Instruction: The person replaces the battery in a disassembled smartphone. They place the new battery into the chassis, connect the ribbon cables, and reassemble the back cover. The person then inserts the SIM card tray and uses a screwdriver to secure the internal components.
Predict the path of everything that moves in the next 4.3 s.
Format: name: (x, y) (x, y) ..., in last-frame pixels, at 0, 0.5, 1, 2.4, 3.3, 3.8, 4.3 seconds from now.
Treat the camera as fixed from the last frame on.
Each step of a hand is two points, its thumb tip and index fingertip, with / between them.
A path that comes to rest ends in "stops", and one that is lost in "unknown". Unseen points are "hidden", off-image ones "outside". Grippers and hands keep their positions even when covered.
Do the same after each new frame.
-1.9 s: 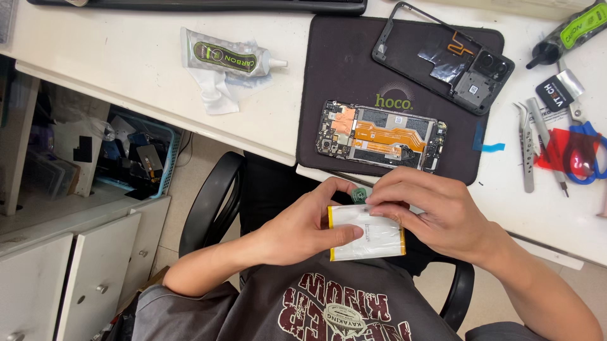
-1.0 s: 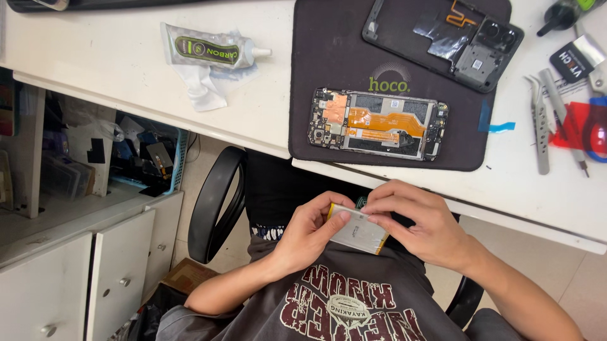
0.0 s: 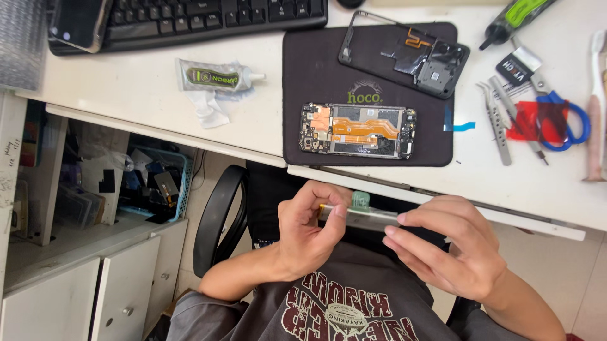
white phone battery with yellow edges: (360, 218) (367, 216) (379, 212) (372, 171) (375, 195) (360, 196) (383, 184)
left hand: (342, 207)/(340, 202) (350, 205)/(340, 195) (377, 239)/(380, 223) (352, 211)/(368, 202) (372, 205)/(383, 198) (366, 210)/(374, 202) (386, 212)/(403, 219)
right hand: (386, 231)/(394, 227) (391, 223)/(404, 210) (405, 223)/(421, 213) (381, 188)/(374, 179) (391, 193)/(389, 156) (383, 197)/(383, 154) (398, 224)/(386, 172)

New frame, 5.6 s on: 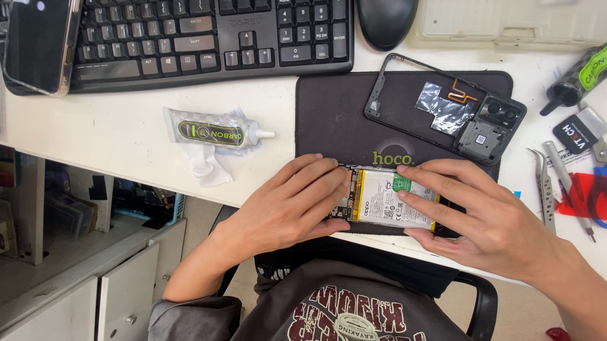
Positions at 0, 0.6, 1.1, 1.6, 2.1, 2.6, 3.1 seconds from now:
left hand: (343, 229)/(343, 183) (344, 228)/(350, 180) (375, 225)/(376, 177) (383, 226)/(394, 177) (385, 223)/(401, 170) (382, 224)/(403, 176) (382, 220)/(398, 174)
right hand: (412, 233)/(403, 194) (410, 236)/(401, 197) (412, 234)/(401, 195) (415, 234)/(416, 193) (414, 220)/(411, 189) (422, 216)/(401, 198) (422, 215)/(399, 198)

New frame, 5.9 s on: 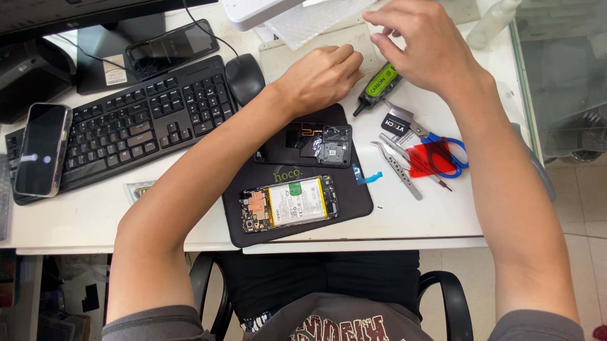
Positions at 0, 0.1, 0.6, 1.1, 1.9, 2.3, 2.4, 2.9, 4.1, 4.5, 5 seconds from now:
black phone back frame: (303, 145) (303, 145) (303, 145) (303, 145) (303, 145) (303, 145) (303, 145) (303, 145) (302, 136) (298, 118) (290, 125)
translucent plastic box with hinged lid: (318, 52) (318, 52) (314, 55) (312, 60) (323, 60) (322, 61) (320, 62) (314, 64) (321, 64) stops
left hand: (360, 77)/(346, 75) (361, 76)/(345, 73) (357, 82)/(345, 76) (355, 87)/(343, 81) (319, 81)/(299, 25) (296, 42)/(284, 19) unknown
right hand: (354, 28)/(341, 6) (356, 40)/(343, 17) (360, 81)/(347, 35) (363, 89)/(354, 45) unknown

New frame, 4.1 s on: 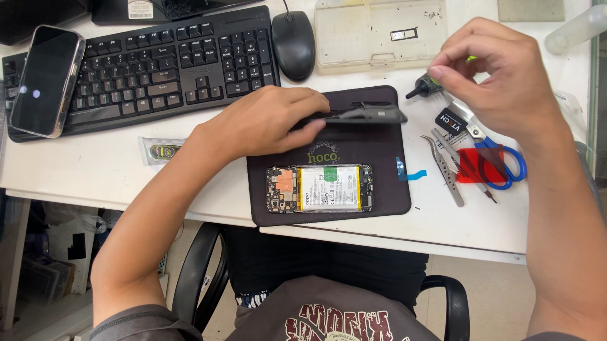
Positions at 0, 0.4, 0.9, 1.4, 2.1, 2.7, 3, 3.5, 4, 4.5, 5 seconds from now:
black phone back frame: (349, 116) (350, 95) (337, 101) (332, 128) (323, 137) (316, 138) stops
left hand: (316, 127)/(319, 111) (318, 102)/(323, 80) (309, 118)/(321, 81) (312, 119)/(311, 109) (311, 124)/(307, 114) stops
right hand: (433, 71)/(437, 70) (438, 93)/(438, 87) (405, 102)/(406, 102) (375, 119)/(379, 109) (372, 113)/(376, 106) (336, 122)/(339, 115) (337, 122)/(337, 114) (343, 123)/(341, 114) (340, 123)/(341, 116) (343, 125)/(342, 115) (348, 123)/(346, 116)

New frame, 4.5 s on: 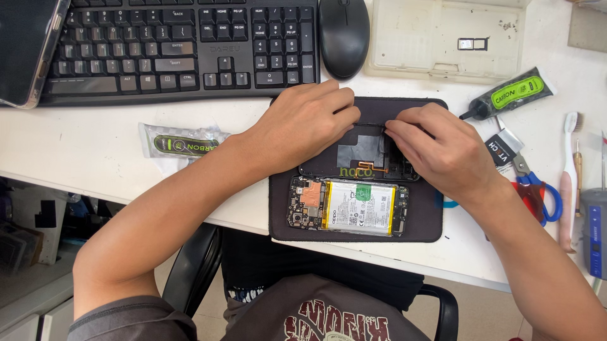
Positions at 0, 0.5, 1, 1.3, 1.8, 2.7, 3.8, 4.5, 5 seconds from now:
black phone back frame: (358, 152) (365, 150) (358, 150) (357, 151) (367, 154) (391, 156) stops
tiny black phone side button: hidden hidden hidden hidden hidden (398, 128) (420, 152) (432, 172) (430, 180)
left hand: (348, 129)/(347, 118) (347, 130)/(347, 120) (345, 125)/(345, 117) (345, 128)/(345, 118) (372, 133)/(369, 129) (390, 136)/(387, 127) (411, 152)/(415, 157) (418, 181)/(417, 175) (417, 184)/(425, 171)
right hand: (389, 136)/(393, 126) (395, 133)/(396, 127) (395, 140)/(390, 133) (396, 138)/(394, 129) (402, 129)/(401, 117) (409, 134)/(408, 122) (428, 158)/(430, 147) (451, 171)/(460, 162) (430, 181)/(448, 168)

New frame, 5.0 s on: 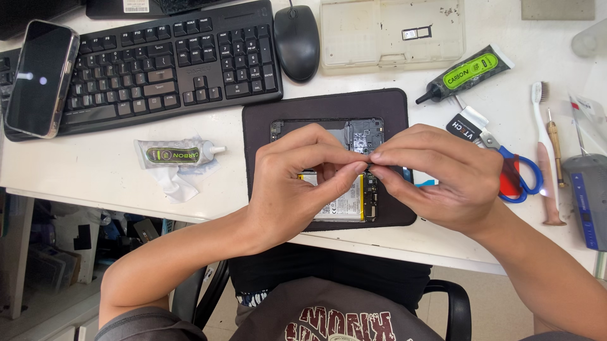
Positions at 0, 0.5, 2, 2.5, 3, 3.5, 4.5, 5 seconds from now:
tiny black phone side button: (369, 163) hidden (346, 120) (344, 120) hidden hidden hidden hidden
left hand: (358, 168)/(363, 156) (344, 135)/(345, 118) (336, 125)/(330, 123) (336, 126)/(332, 122) (336, 126)/(332, 123) (341, 124)/(329, 120) (309, 142)/(302, 108) (292, 124)/(302, 113)
right hand: (372, 165)/(378, 149) (385, 134)/(388, 127) (358, 122)/(352, 111) (352, 125)/(352, 115) (353, 124)/(357, 117) (354, 123)/(356, 116) (381, 127)/(377, 107) (389, 126)/(388, 106)

